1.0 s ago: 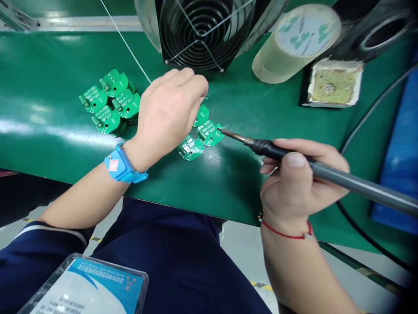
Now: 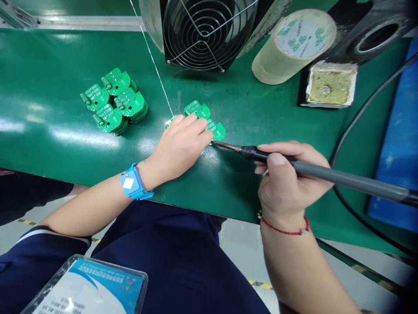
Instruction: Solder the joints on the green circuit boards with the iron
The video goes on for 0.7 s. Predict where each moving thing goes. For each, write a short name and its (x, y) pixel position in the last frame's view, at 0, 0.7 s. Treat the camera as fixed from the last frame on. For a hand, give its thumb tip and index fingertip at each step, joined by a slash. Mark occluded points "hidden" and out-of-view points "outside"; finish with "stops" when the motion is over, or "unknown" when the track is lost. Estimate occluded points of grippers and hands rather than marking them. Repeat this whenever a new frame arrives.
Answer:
soldering iron: (294, 165) (334, 93)
thin solder wire: (157, 70) outside
left hand: (207, 137)/(200, 145) (182, 109)/(185, 105)
right hand: (269, 153)/(258, 150) (299, 93)/(326, 53)

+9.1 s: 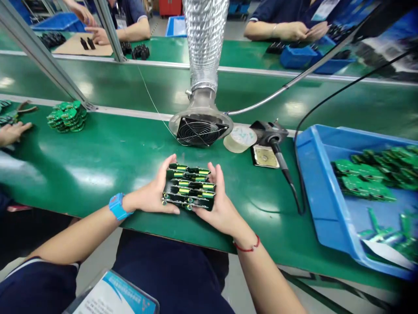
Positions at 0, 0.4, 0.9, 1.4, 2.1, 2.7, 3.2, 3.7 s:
left hand: (180, 216)/(173, 155) (185, 212)/(171, 154) (181, 214)/(175, 156) (171, 191)/(178, 160) (173, 181)/(180, 163) (189, 204)/(178, 164) (188, 204)/(173, 155) (186, 199)/(201, 170)
right hand: (191, 207)/(218, 166) (188, 204)/(216, 164) (191, 206)/(219, 170) (193, 215)/(197, 192) (189, 212)/(186, 206) (195, 202)/(211, 189) (185, 201)/(201, 168) (183, 203)/(198, 173)

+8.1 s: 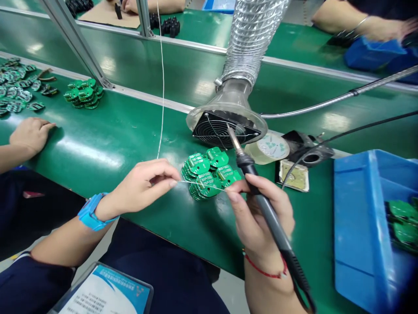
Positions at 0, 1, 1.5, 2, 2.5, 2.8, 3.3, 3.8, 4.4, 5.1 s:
soldering iron: (261, 199) (263, 209) (261, 209) (261, 210) (260, 207) (261, 208) (281, 203) (281, 203) (283, 201) (284, 200)
thin solder wire: (163, 113) (155, 117) (155, 117) (162, 117) (166, 118) (168, 120) (183, 109) (188, 105) (186, 106) (184, 107)
left hand: (174, 179)/(178, 182) (166, 160)/(173, 162) (168, 160)/(174, 162) (177, 164)/(183, 166) (183, 163)/(188, 165) (187, 165)/(191, 168) (191, 156)/(196, 164) (200, 154)/(203, 160) (208, 157)/(206, 164) (215, 155)/(208, 165)
right hand: (231, 193)/(246, 174) (255, 201)/(246, 191) (253, 199)/(246, 190) (254, 201)/(246, 191) (254, 198)/(247, 189) (253, 199)/(246, 190) (286, 198)/(271, 190) (278, 193)/(265, 187) (282, 189)/(267, 185) (283, 190)/(269, 183)

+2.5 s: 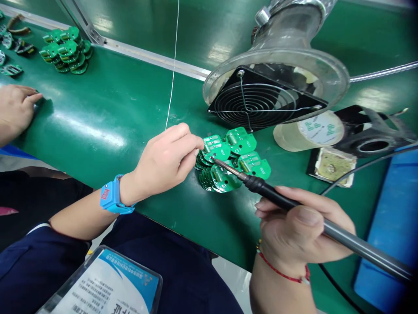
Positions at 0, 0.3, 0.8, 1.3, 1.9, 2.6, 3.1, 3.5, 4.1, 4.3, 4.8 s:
soldering iron: (307, 216) (308, 217) (341, 213) (343, 213) (345, 209) (348, 208) (352, 212) (301, 216) (402, 251) (377, 267) (351, 257)
thin solder wire: (173, 83) (176, 87) (201, 67) (209, 63) (207, 64) (204, 66) (193, 71) (216, 52) (152, 86) (154, 81) (159, 91)
left hand: (194, 147)/(201, 151) (200, 150)/(204, 154) (206, 139)/(212, 149) (218, 136)/(221, 144) (228, 140)/(223, 149) (240, 138)/(226, 151) (233, 150)/(231, 153) (264, 202)/(259, 200) (187, 191)/(196, 192) (177, 176)/(185, 181) (184, 174)/(189, 177)
right hand: (299, 203)/(284, 187) (297, 204)/(282, 188) (356, 208)/(323, 190) (343, 198)/(314, 186) (351, 194)/(317, 182) (352, 195)/(323, 181) (340, 197)/(329, 180) (255, 191)/(272, 174) (359, 229)/(368, 210) (341, 246)/(341, 233) (316, 236)/(315, 227)

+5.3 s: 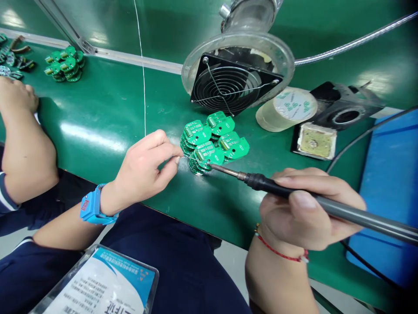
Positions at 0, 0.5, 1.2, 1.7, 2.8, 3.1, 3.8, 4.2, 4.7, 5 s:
soldering iron: (304, 198) (301, 197) (332, 190) (332, 190) (334, 188) (335, 188) (347, 189) (365, 192) (308, 180) (277, 176)
thin solder wire: (144, 87) (153, 89) (175, 81) (178, 79) (182, 79) (183, 79) (130, 62) (146, 59) (65, 71) (140, 70)
green four-board circuit panel: hidden hidden hidden hidden hidden hidden (216, 138) (217, 136) (133, 124) (123, 121)
left hand: (176, 155)/(182, 158) (186, 156)/(188, 159) (213, 148)/(209, 155) (216, 145)/(212, 154) (226, 146)/(215, 156) (229, 148)/(218, 157) (192, 124)/(185, 131) (193, 121)/(189, 125) (113, 115)/(110, 119) (143, 130)/(150, 133)
right hand: (287, 191)/(286, 180) (285, 188)/(280, 179) (325, 186)/(319, 176) (328, 186)/(323, 175) (326, 182)/(321, 172) (323, 182)/(318, 172) (344, 187)/(337, 172) (391, 205)/(363, 187) (290, 173)/(283, 161) (253, 165)/(247, 159)

